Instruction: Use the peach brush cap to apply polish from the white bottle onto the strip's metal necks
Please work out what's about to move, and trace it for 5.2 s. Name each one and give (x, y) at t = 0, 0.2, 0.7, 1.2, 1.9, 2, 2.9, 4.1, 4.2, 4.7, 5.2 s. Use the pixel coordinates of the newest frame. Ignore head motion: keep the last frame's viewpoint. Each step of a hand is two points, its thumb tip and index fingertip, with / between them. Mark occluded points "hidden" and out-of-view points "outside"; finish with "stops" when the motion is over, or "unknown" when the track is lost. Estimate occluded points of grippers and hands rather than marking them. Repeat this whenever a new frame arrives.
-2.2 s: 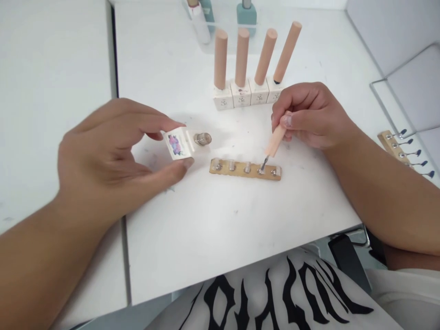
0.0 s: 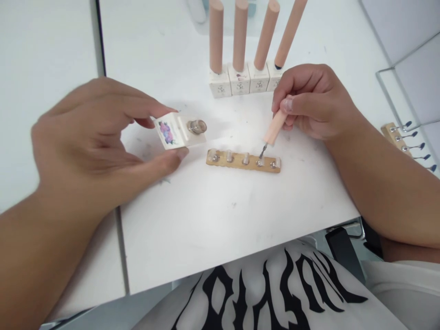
white square nail polish bottle: (179, 130) (179, 131) (179, 131) (179, 130) (178, 130) (179, 131) (186, 137) (196, 136) stops
peach brush cap: (276, 126) (275, 127) (275, 124) (275, 133) (277, 136) (277, 135) (278, 104) (246, 121) (241, 125) (243, 124) (258, 110)
left hand: (188, 149)/(184, 120) (187, 155)/(181, 122) (186, 151)/(177, 122) (184, 152)/(182, 125) (185, 150)/(184, 122) (186, 151)/(184, 126) (190, 153)/(192, 124) (194, 150)/(196, 128) (196, 149)/(196, 128) (196, 149)/(197, 129) (194, 151)/(190, 128)
right hand: (275, 108)/(281, 110) (275, 108)/(278, 112) (275, 104)/(279, 107) (277, 112)/(278, 118) (276, 115)/(280, 121) (279, 110)/(282, 120) (296, 79)/(296, 81) (260, 118)/(257, 120) (253, 124)/(253, 129) (254, 118)/(253, 122) (273, 93)/(273, 103)

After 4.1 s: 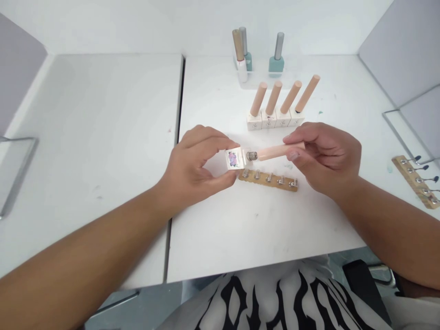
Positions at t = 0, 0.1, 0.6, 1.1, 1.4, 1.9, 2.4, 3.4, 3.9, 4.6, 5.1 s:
white square nail polish bottle: (239, 158) (238, 158) (239, 159) (237, 158) (230, 156) (227, 151) stops
peach brush cap: (278, 151) (274, 153) (274, 152) (284, 143) (291, 140) (321, 165) (310, 168) (306, 161) (305, 163) (307, 165) (310, 165)
left hand: (235, 167)/(241, 153) (237, 167)/(242, 153) (236, 167)/(243, 154) (235, 168)/(238, 153) (228, 166)/(233, 152) (222, 161)/(225, 146) (220, 159)/(223, 142) (224, 162)/(226, 145) stops
right hand: (287, 150)/(285, 151) (282, 154)/(282, 157) (282, 149)/(281, 152) (295, 132)/(295, 139) (302, 128)/(307, 135) (333, 158)/(332, 160) (320, 161)/(316, 160) (316, 157)/(311, 154) (316, 159)/(311, 157) (315, 159)/(313, 158) (318, 157)/(317, 157)

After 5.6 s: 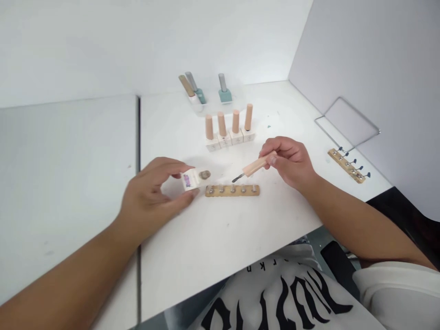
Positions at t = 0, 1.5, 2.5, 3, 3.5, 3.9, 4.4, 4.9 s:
white square nail polish bottle: (194, 178) (208, 185) (185, 171) (178, 168) stops
peach brush cap: (256, 165) (237, 177) (253, 159) (255, 164) (247, 171) (227, 167) (225, 174) (225, 172)
left hand: (194, 186)/(193, 172) (203, 191)/(206, 180) (184, 179)/(184, 165) (177, 173)/(181, 168) (179, 172)/(178, 165) stops
right hand: (266, 159)/(262, 157) (242, 180)/(237, 177) (263, 152)/(259, 152) (264, 153)/(260, 157) (253, 162)/(251, 164) (235, 160)/(231, 162) (229, 167)/(227, 169) (230, 164)/(228, 168)

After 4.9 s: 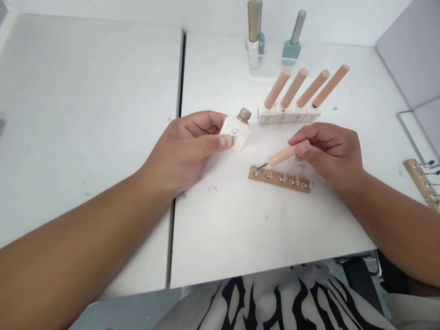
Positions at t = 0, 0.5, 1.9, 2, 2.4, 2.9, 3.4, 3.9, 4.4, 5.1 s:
white square nail polish bottle: (236, 131) (236, 131) (252, 153) (251, 153) (251, 153) (251, 152) (252, 152) (253, 154) stops
peach brush cap: (285, 154) (284, 156) (319, 138) (318, 139) (309, 142) (294, 146) (297, 147) (303, 145) (300, 150) (296, 150)
left hand: (235, 140)/(235, 129) (235, 140)/(236, 127) (248, 167)/(258, 149) (249, 167)/(258, 149) (250, 168)/(259, 149) (246, 163)/(258, 147) (247, 163)/(255, 146) (248, 166)/(257, 147) (247, 164)/(256, 148) (250, 161)/(255, 148)
right hand: (295, 146)/(290, 150) (296, 147)/(289, 151) (340, 133)/(333, 128) (340, 132)/(331, 129) (324, 139)/(319, 134) (302, 149)/(298, 143) (307, 150)/(304, 149) (319, 139)/(312, 142) (311, 157)/(309, 154) (311, 150)/(307, 150)

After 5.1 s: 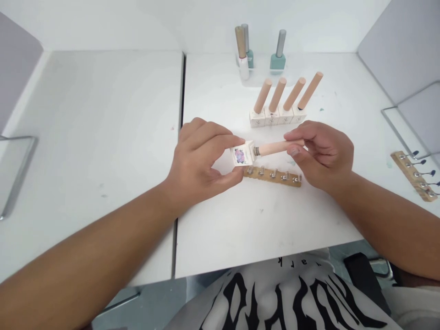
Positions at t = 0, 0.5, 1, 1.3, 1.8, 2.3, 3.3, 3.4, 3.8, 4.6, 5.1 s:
white square nail polish bottle: (245, 154) (238, 154) (230, 148) (229, 148) (229, 148) (229, 148) (241, 159) (242, 158) (242, 158) (242, 156) (230, 151)
peach brush cap: (279, 147) (298, 139) (308, 152) (305, 151) (302, 150) (304, 150) (299, 140) (297, 141) (288, 144) (290, 143) (302, 151)
left hand: (242, 160)/(244, 147) (237, 159)/(245, 146) (228, 159)/(235, 133) (229, 159)/(237, 132) (228, 162)/(235, 137) (227, 159)/(235, 136) (239, 164)/(252, 149) (239, 163)/(251, 149) (239, 162)/(248, 150) (238, 161)/(248, 149) (228, 161)/(234, 132)
right hand: (293, 146)/(288, 146) (309, 129)/(307, 133) (314, 137)/(310, 140) (310, 140)/(307, 142) (308, 139)/(305, 142) (308, 137)/(306, 139) (314, 133)/(307, 135) (311, 135)/(305, 135) (298, 143)/(292, 139) (302, 134)/(299, 138) (307, 140)/(308, 142)

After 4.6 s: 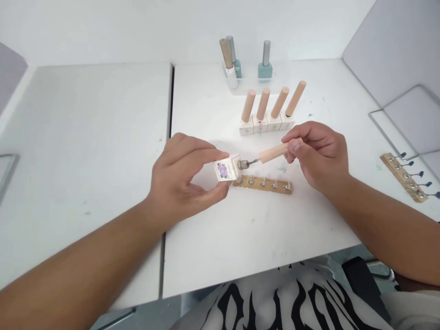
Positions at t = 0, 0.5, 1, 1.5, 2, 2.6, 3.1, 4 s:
white square nail polish bottle: (228, 168) (216, 162) (218, 164) (216, 165) (217, 165) (218, 165) (225, 169) (231, 170)
peach brush cap: (276, 152) (290, 158) (291, 162) (289, 163) (293, 162) (297, 157) (283, 152) (263, 161)
left hand: (225, 172)/(233, 161) (216, 172)/(218, 145) (219, 174)/(229, 147) (217, 176)/(221, 153) (218, 177)/(223, 153) (218, 174)/(228, 148) (223, 175)/(229, 157) (229, 174)/(233, 162)
right hand: (288, 143)/(285, 147) (295, 147)/(295, 150) (289, 152)/(294, 155) (292, 150)/(292, 152) (294, 150)/(294, 152) (300, 143)/(299, 147) (297, 148)/(290, 146) (273, 156)/(272, 162)

